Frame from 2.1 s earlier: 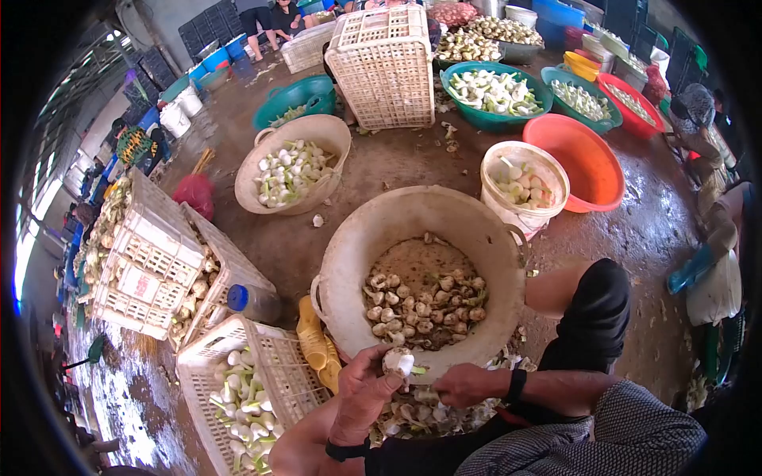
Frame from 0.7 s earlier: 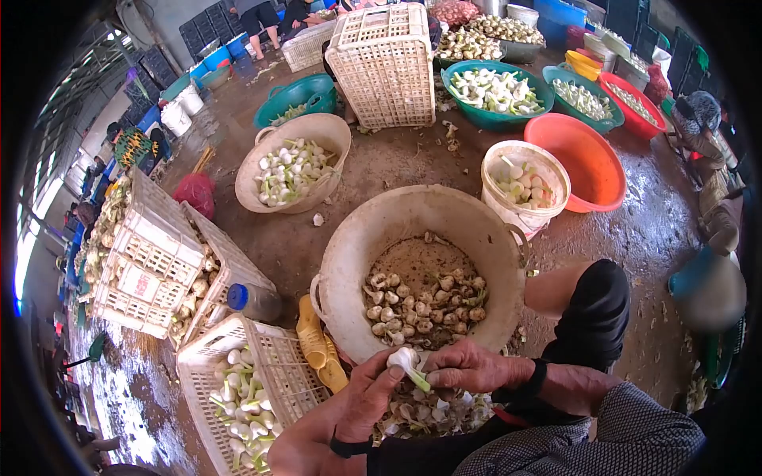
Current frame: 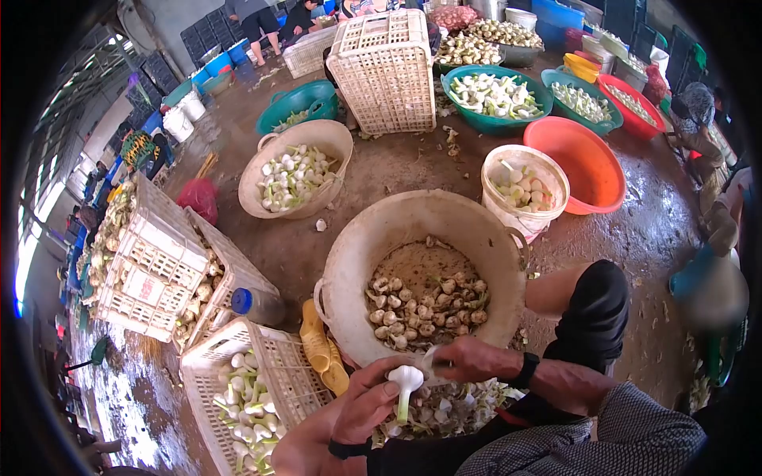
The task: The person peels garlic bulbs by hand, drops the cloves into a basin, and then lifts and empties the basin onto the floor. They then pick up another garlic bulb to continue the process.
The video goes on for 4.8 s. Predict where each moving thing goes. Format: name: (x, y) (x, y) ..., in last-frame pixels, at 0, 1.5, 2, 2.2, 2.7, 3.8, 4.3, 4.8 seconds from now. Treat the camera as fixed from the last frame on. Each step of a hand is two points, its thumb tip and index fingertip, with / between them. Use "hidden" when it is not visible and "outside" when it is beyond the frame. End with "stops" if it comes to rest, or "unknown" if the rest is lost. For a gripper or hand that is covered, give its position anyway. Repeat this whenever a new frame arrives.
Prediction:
garlic bulb with green stem: (406, 380) (406, 367) (403, 374) (403, 376) (387, 372) (406, 369) (409, 367) (430, 367)
left hand: (394, 382)/(409, 357) (402, 374)/(406, 348) (393, 385)/(401, 355) (393, 388)/(402, 359) (376, 383)/(384, 355) (416, 377)/(409, 356) (413, 375)/(409, 355) (425, 380)/(422, 363)
right hand: (437, 363)/(441, 356) (443, 350)/(439, 367) (447, 332)/(440, 346) (442, 344)/(441, 358) (445, 390)/(444, 385) (427, 392)/(427, 404) (432, 394)/(434, 406) (448, 389)/(450, 399)

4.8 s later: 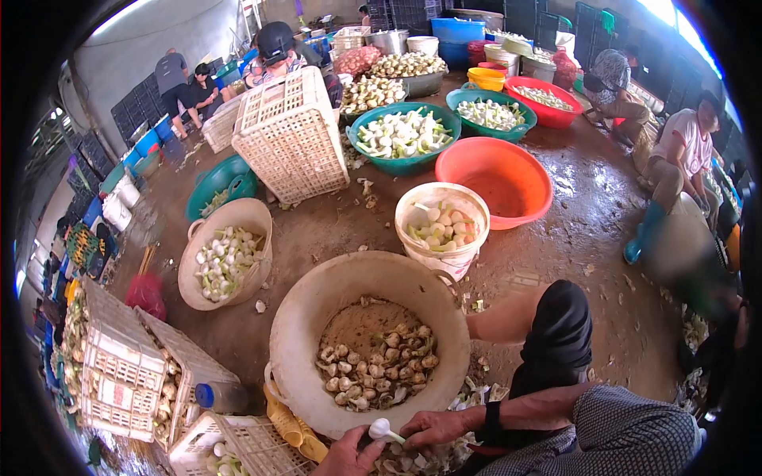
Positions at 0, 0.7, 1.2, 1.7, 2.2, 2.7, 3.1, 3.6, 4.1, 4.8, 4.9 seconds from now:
garlic bulb with green stem: hidden hidden hidden hidden hidden hidden (370, 389) (348, 430) (340, 425) stops
garlic bulb with green stem: hidden hidden hidden hidden hidden hidden (389, 406) (370, 444) (378, 432) (391, 392) (395, 385)
left hand: (378, 443)/(372, 427) (387, 444)/(378, 429) (362, 444)/(356, 428) (283, 443)/(287, 428) (303, 443)/(304, 426) (322, 440)/(323, 428) (350, 434)/(347, 419) (341, 436)/(344, 419) (332, 432)/(334, 417) stops
right hand: (405, 445)/(412, 452) (437, 244)/(427, 259) (393, 366)/(400, 373) (355, 398)/(360, 391) (356, 400)/(355, 397) (399, 397)/(395, 391) (389, 381)/(377, 376) (366, 419)/(350, 413) (369, 412)/(354, 401) (382, 368)/(374, 364) (382, 359)/(376, 356)

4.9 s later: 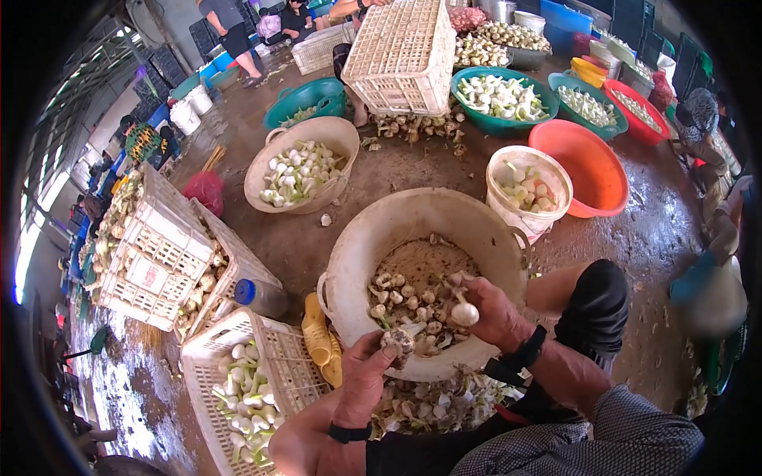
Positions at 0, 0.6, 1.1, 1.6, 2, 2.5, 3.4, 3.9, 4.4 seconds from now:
garlic bulb with green stem: (398, 344) (405, 348) (409, 354) (407, 353) (413, 355) (414, 353) (398, 360) (404, 359) (405, 361)
garlic bulb with green stem: (464, 314) hidden hidden hidden hidden hidden hidden hidden (478, 387)
left hand: (391, 346)/(390, 332) (409, 355)/(392, 342) (413, 360)/(399, 346) (412, 362)/(397, 348) (419, 364)/(403, 350) (416, 362)/(402, 350) (377, 351)/(392, 340) (381, 350)/(399, 344) (379, 347)/(402, 341)
right hand: (462, 284)/(455, 281) (425, 350)/(422, 347) (427, 356)/(423, 351) (426, 351)/(424, 350) (429, 359)/(435, 356) (434, 352)/(438, 350) (437, 369)/(433, 366) (438, 370)/(435, 370) (444, 363)/(443, 384)

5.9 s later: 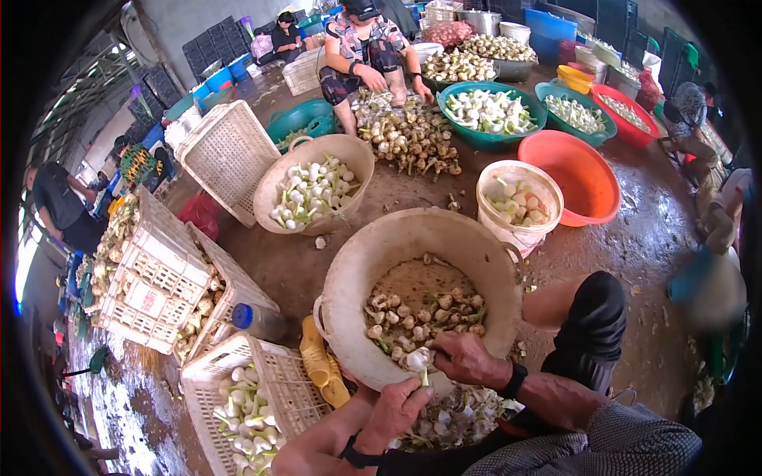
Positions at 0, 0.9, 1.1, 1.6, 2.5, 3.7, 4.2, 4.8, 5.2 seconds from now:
garlic bulb with green stem: (420, 361) (419, 367) (424, 371) (425, 367) (435, 380) hidden hidden hidden hidden
garlic bulb with green stem: hidden hidden hidden hidden (465, 403) (438, 382) (411, 371) (413, 373) (419, 375)
left hand: (430, 389)/(421, 393) (423, 405)/(428, 403) (436, 407)/(436, 406) (420, 388)/(437, 384) (425, 409)/(432, 410) (442, 398)/(428, 368) (414, 379)/(406, 369) (417, 382)/(406, 368) (424, 383)/(414, 369)
right hand: (436, 358)/(441, 351) (438, 347)/(426, 349) (431, 376)/(420, 359) (434, 373)/(421, 356) (443, 356)/(431, 382) (428, 344)/(419, 354) (431, 364)/(424, 362) (428, 378)/(425, 374) (432, 377)/(430, 376)

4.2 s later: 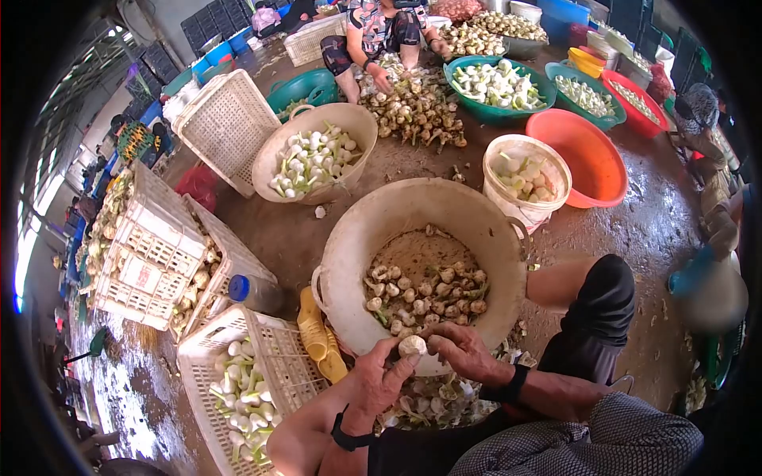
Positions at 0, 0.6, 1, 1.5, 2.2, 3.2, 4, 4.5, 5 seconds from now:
garlic bulb with green stem: (412, 347) (414, 350) (421, 352) (416, 349) (422, 363) (417, 356) (419, 366) (415, 371) (419, 358)
left hand: (415, 356)/(407, 344) (419, 359)/(407, 344) (425, 360)/(415, 345) (420, 357)/(409, 346) (424, 375)/(418, 360) (422, 365)/(413, 350) (418, 371)/(417, 356) (403, 369)/(419, 353) (409, 364)/(419, 342)
right hand: (433, 341)/(425, 337) (430, 355)/(427, 350) (434, 354)/(431, 352) (431, 353)/(432, 353) (439, 364)/(440, 361) (435, 362)/(432, 354) (446, 345)/(449, 343) (442, 370)/(433, 369) (451, 366)/(446, 377)

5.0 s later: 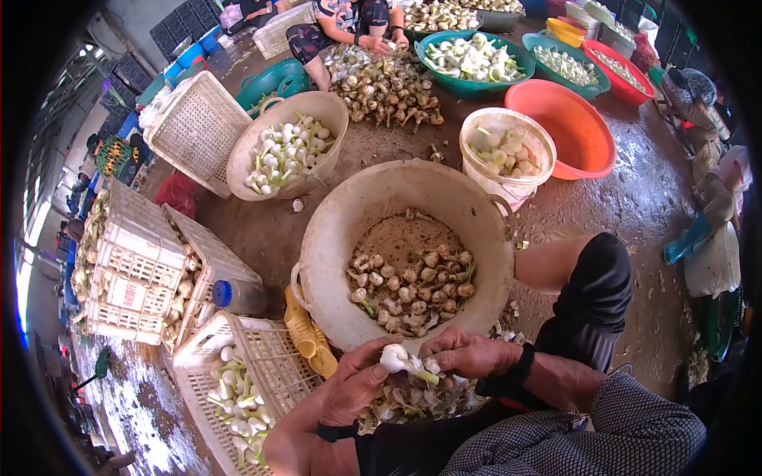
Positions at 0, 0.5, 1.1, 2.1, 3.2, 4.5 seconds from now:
garlic bulb with green stem: (396, 358) (401, 354) (403, 332) (412, 343) (432, 330) hidden
left hand: (385, 367)/(397, 339) (394, 359)/(398, 340) (410, 363)/(404, 364) (412, 367)/(415, 371) (410, 395)/(402, 395) (392, 372)/(387, 358)
right hand: (430, 366)/(427, 376) (424, 359)/(422, 369) (417, 354)/(415, 343) (416, 345)/(405, 336) (437, 306)/(428, 340) (443, 306)/(436, 308)

